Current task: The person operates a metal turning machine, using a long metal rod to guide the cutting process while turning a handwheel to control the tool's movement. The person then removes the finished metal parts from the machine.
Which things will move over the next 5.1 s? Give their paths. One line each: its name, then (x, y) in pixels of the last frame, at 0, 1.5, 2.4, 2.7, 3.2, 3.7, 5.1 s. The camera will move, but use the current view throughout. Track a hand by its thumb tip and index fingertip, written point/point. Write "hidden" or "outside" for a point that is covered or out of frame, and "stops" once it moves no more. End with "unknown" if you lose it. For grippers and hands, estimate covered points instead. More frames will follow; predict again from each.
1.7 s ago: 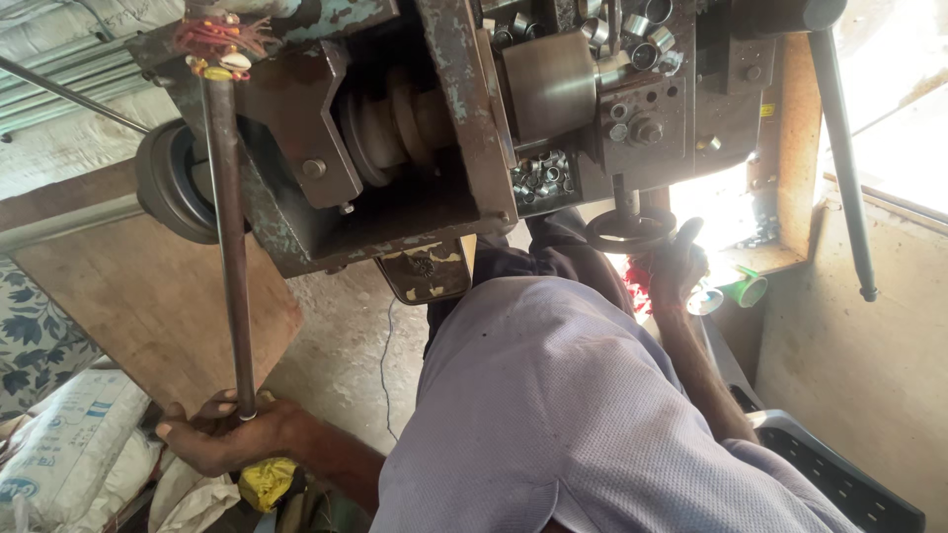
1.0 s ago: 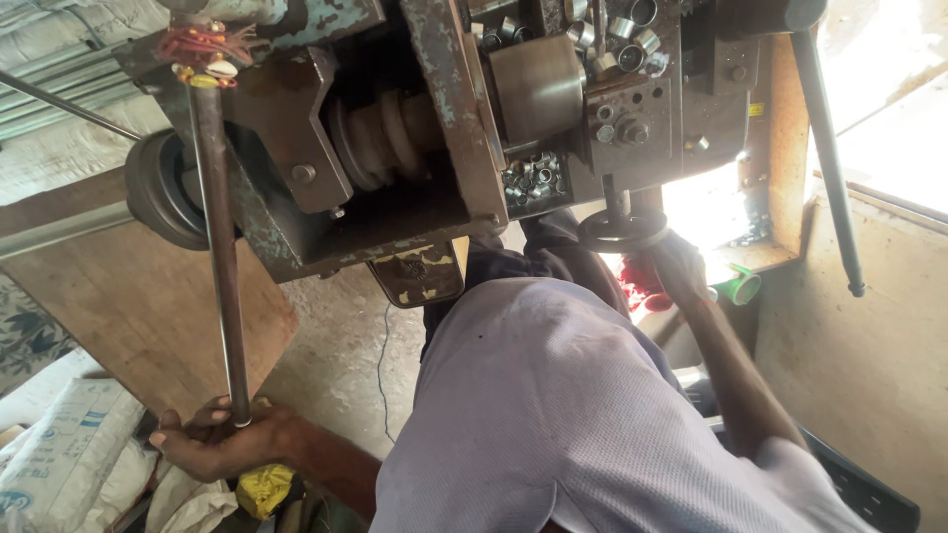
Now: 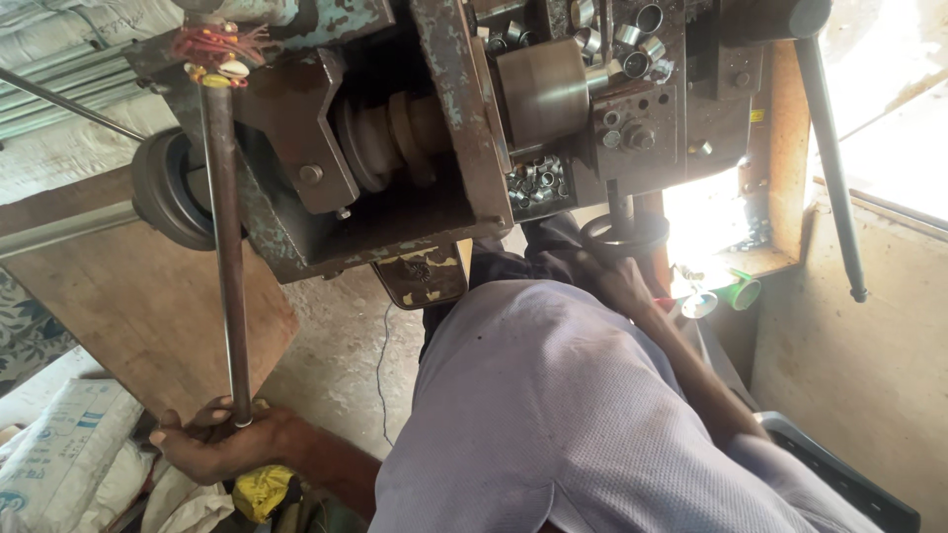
left hand: (157, 446)/(189, 405) (158, 445)/(172, 403) (157, 450)/(192, 407) (161, 450)/(180, 406) (164, 452)/(176, 411) (170, 440)/(183, 401) (192, 431)/(179, 418)
right hand: (583, 254)/(588, 237) (610, 260)/(609, 257) (600, 253)/(598, 251) (675, 229)/(634, 247) (696, 218)/(642, 239) (635, 246)/(633, 250) (595, 251)/(594, 248)

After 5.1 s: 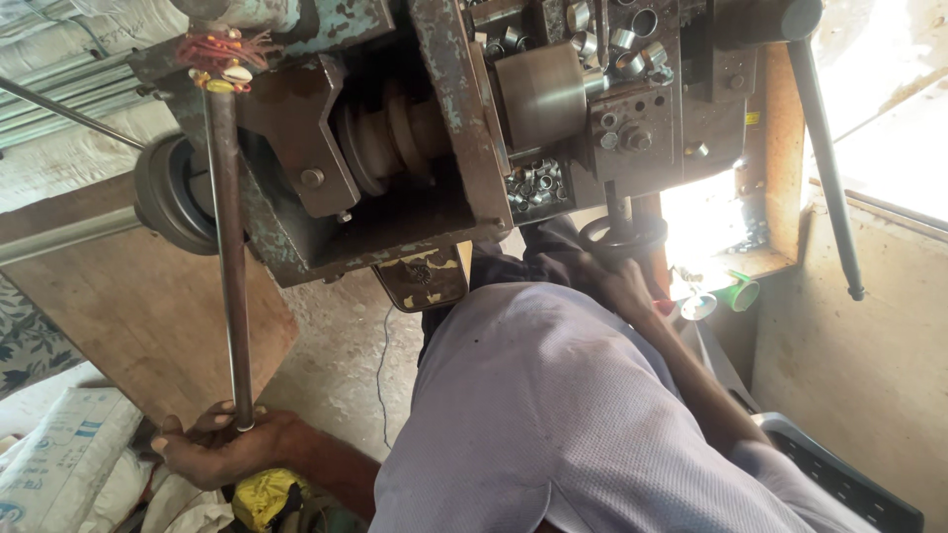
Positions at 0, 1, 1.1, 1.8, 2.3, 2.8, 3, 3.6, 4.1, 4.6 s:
left hand: (192, 434)/(179, 421) (188, 438)/(162, 418) (170, 443)/(181, 406) (173, 451)/(196, 408) (155, 456)/(175, 410) (170, 449)/(174, 409) (166, 452)/(182, 410) (156, 458)/(172, 411) (194, 454)/(182, 432) (203, 424)/(154, 447)
right hand: (592, 253)/(592, 251) (666, 231)/(634, 248) (603, 245)/(603, 244) (613, 226)/(611, 230) (598, 251)/(599, 240) (680, 232)/(630, 248) (689, 224)/(637, 237) (587, 230)/(591, 236) (606, 229)/(615, 236) (632, 234)/(625, 235)

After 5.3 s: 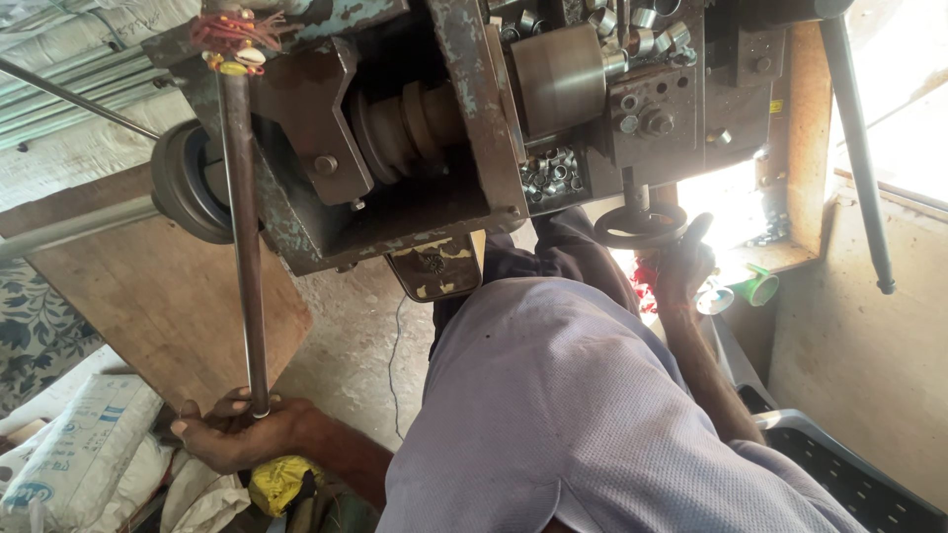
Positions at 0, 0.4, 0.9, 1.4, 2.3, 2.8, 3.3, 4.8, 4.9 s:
left hand: (213, 414)/(175, 415) (220, 410)/(181, 427) (191, 430)/(191, 399) (178, 435)/(188, 402) (203, 430)/(179, 409) (218, 415)/(176, 431) (237, 406)/(191, 423) (171, 444)/(210, 402) (205, 428)/(182, 417)
right hand: (711, 218)/(656, 231) (694, 218)/(662, 242) (655, 262)/(641, 266) (588, 241)/(593, 230) (703, 221)/(648, 238) (594, 240)/(600, 240) (596, 245)/(599, 235) (708, 210)/(653, 237) (678, 224)/(641, 238)

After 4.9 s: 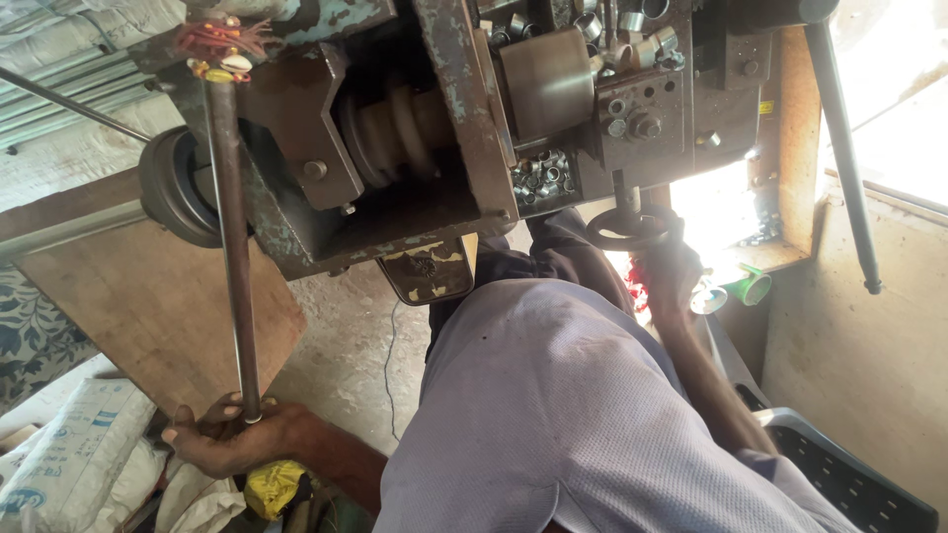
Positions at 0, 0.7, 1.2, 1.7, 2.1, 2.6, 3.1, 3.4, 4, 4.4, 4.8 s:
long metal lever rod: (235, 249) (234, 241) (238, 242) (238, 250) (236, 250) (234, 246) (254, 242) (249, 244) (241, 245) stops
left hand: (199, 428)/(176, 416) (180, 440)/(200, 403) (169, 436)/(183, 398) (166, 439)/(189, 399) (204, 428)/(167, 423) (170, 440)/(189, 399) (212, 433)/(222, 397) (167, 437)/(192, 393) (201, 426)/(180, 408) (204, 416)/(161, 425) (215, 422)/(174, 431)
right hand: (675, 222)/(639, 236) (602, 230)/(601, 223) (649, 247)/(635, 248) (677, 227)/(642, 242) (704, 214)/(650, 237) (610, 219)/(610, 222) (632, 227)/(635, 220) (608, 258)/(618, 235) (673, 233)/(643, 248) (708, 219)/(665, 259) (681, 223)/(657, 246)

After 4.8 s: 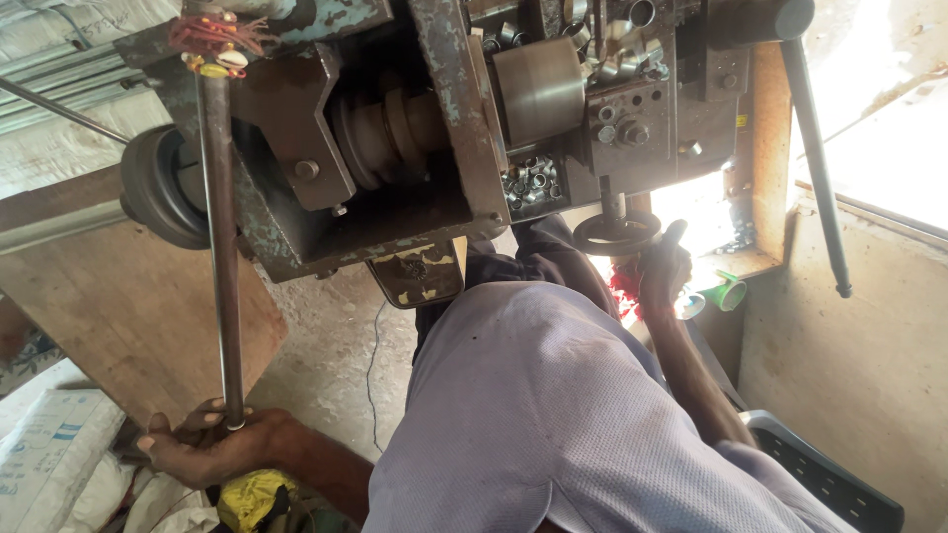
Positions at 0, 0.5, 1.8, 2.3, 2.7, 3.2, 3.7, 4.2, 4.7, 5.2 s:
left hand: (199, 429)/(155, 439) (193, 417)/(146, 436) (193, 417)/(148, 435) (189, 422)/(147, 429) (202, 410)/(150, 432) (223, 403)/(167, 437) (192, 419)/(149, 432) stops
right hand: (662, 228)/(640, 252) (629, 255)/(619, 266) (672, 230)/(628, 251) (693, 223)/(644, 256) (577, 248)/(577, 247) (585, 237)/(587, 226) (610, 265)/(611, 252) (657, 237)/(624, 249) (683, 215)/(639, 250) (619, 226)/(613, 238)

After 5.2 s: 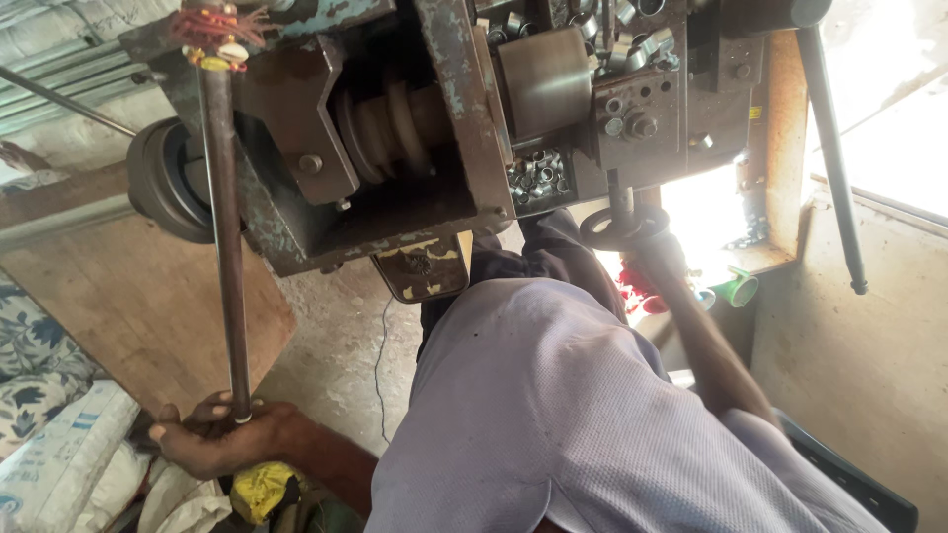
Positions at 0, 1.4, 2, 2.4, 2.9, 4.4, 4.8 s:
left hand: (205, 415)/(160, 427) (167, 449)/(175, 411) (205, 413)/(161, 422) (206, 409)/(158, 426) (218, 399)/(161, 431) (152, 436)/(193, 410) (151, 440)/(163, 397)
right hand: (628, 223)/(622, 235) (681, 224)/(632, 246) (602, 244)/(601, 242) (632, 263)/(632, 268) (573, 240)/(587, 233) (581, 236)/(583, 236) (586, 259)/(582, 252)

